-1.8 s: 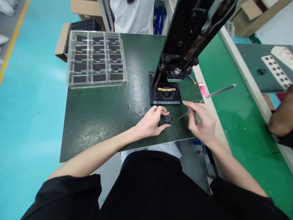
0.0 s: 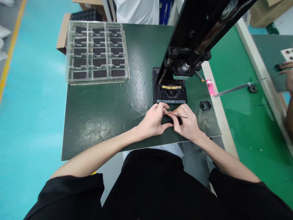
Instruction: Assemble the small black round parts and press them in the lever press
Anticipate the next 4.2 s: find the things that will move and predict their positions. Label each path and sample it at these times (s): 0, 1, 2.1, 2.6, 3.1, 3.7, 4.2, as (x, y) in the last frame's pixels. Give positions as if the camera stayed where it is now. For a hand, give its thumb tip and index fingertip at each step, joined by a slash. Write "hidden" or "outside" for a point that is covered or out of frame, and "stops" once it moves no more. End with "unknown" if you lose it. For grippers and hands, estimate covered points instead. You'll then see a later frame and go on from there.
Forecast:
thin metal rod: (179, 116) (231, 118) (192, 133) (192, 132) (180, 98) (183, 96) (194, 94)
black round plastic part: (167, 120) (173, 90) stops
black round plastic part: (206, 106) (206, 106) (180, 125) (181, 125) (180, 124) (184, 126) (181, 126)
left hand: (171, 125)/(168, 111) (174, 95)/(169, 82) unknown
right hand: (172, 115)/(170, 118) (222, 112)/(221, 105) (183, 133)/(184, 128) (184, 132)/(184, 127) (171, 102)/(174, 95) (173, 96)/(177, 92) (188, 89)/(178, 93)

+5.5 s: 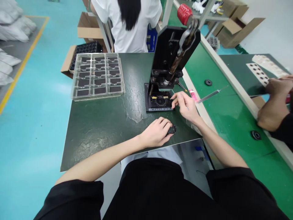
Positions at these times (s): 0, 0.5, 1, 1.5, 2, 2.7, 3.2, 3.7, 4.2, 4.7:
thin metal rod: (174, 94) (182, 102) (187, 119) (172, 142) (166, 138) (166, 134) (166, 134) (165, 134) (165, 134) (167, 131)
black round plastic part: (161, 101) (161, 101) (161, 101) (161, 101) (161, 101) (161, 101) (161, 101) (161, 101) (163, 100) (244, 98)
left hand: (173, 135)/(172, 129) (160, 102)/(155, 99) (164, 105)/(161, 103) (174, 127)/(168, 130) (173, 127)/(165, 130) (170, 120)/(163, 125) (170, 120)/(162, 124) (170, 121)/(163, 126) (170, 121)/(162, 125) (171, 119)/(161, 123)
right hand: (178, 96)/(172, 100) (171, 91)/(173, 91) (171, 108)/(173, 113) (176, 136)/(173, 122) (157, 108)/(154, 96) (159, 104)/(156, 96) (158, 107)/(155, 96) (160, 104)/(154, 98) (162, 104)/(158, 101) (232, 102)/(241, 94)

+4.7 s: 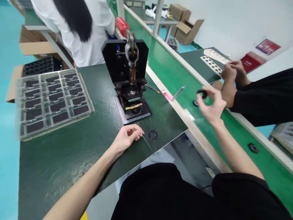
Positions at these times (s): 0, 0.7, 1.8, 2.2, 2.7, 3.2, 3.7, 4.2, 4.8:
thin metal rod: (147, 144) (148, 143) (146, 142) (154, 133) (177, 115) (144, 102) (168, 118) (159, 123) (154, 129)
black round plastic part: (202, 94) (201, 104) (201, 104) (201, 104) (201, 104) (201, 104) hidden hidden hidden
black round plastic part: (152, 134) (152, 134) (157, 147) (153, 144) (154, 141) (152, 139) (152, 139) (147, 136) (145, 138)
black round plastic part: (195, 103) (198, 107) (163, 119) stops
left hand: (148, 130)/(142, 135) (148, 130)/(141, 135) (145, 130)/(142, 134) (144, 127)/(142, 131) (157, 143)/(153, 129) (147, 146)/(157, 137) (155, 143)/(152, 133) (152, 141)/(146, 130) (152, 142)/(144, 131)
right hand: (197, 96)/(201, 88) (199, 111)/(198, 107) (147, 147)/(148, 144) (154, 135)/(149, 134) (163, 122)/(162, 123) (132, 107)/(135, 110) (155, 123)/(156, 127) (148, 129)/(150, 131) (147, 131)/(148, 135)

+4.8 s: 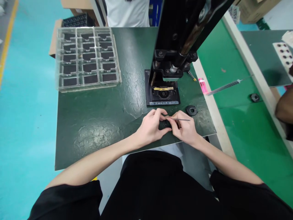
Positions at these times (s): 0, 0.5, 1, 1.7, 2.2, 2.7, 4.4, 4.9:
thin metal rod: (179, 119) (209, 108) (184, 120) (181, 114) (179, 119) (235, 113) (236, 119) (236, 121)
black round plastic part: (165, 124) (169, 124) (168, 123) (168, 123) (167, 123) (168, 123) (163, 92) (163, 92)
right hand: (170, 118)/(169, 123) (188, 108)/(183, 112) (191, 115)/(187, 108) (180, 116)/(186, 102) (172, 118)/(171, 121) (210, 109)/(204, 112) (225, 120)/(217, 122) (226, 120)/(217, 123)

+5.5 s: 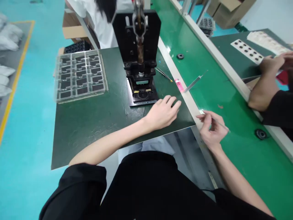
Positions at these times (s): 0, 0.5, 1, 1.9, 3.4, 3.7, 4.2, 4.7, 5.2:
thin metal rod: (204, 114) (156, 102) (148, 97) (236, 82) (156, 116) (152, 118) (158, 112) (151, 115) (144, 116)
black round plastic part: (143, 95) (143, 95) (141, 96) (205, 93) stops
left hand: (176, 109)/(177, 102) (151, 124)/(157, 118) (142, 118)/(143, 115) (150, 130)/(144, 113) (148, 131)/(145, 117) (147, 130)/(143, 115) stops
right hand: (206, 117)/(201, 114) (146, 99)/(149, 101) (139, 97)/(143, 94) (228, 79)/(233, 81) (149, 118)/(147, 120) (146, 118)/(146, 121) (149, 114)/(149, 118) (156, 113)/(150, 110) (148, 115)/(142, 116)

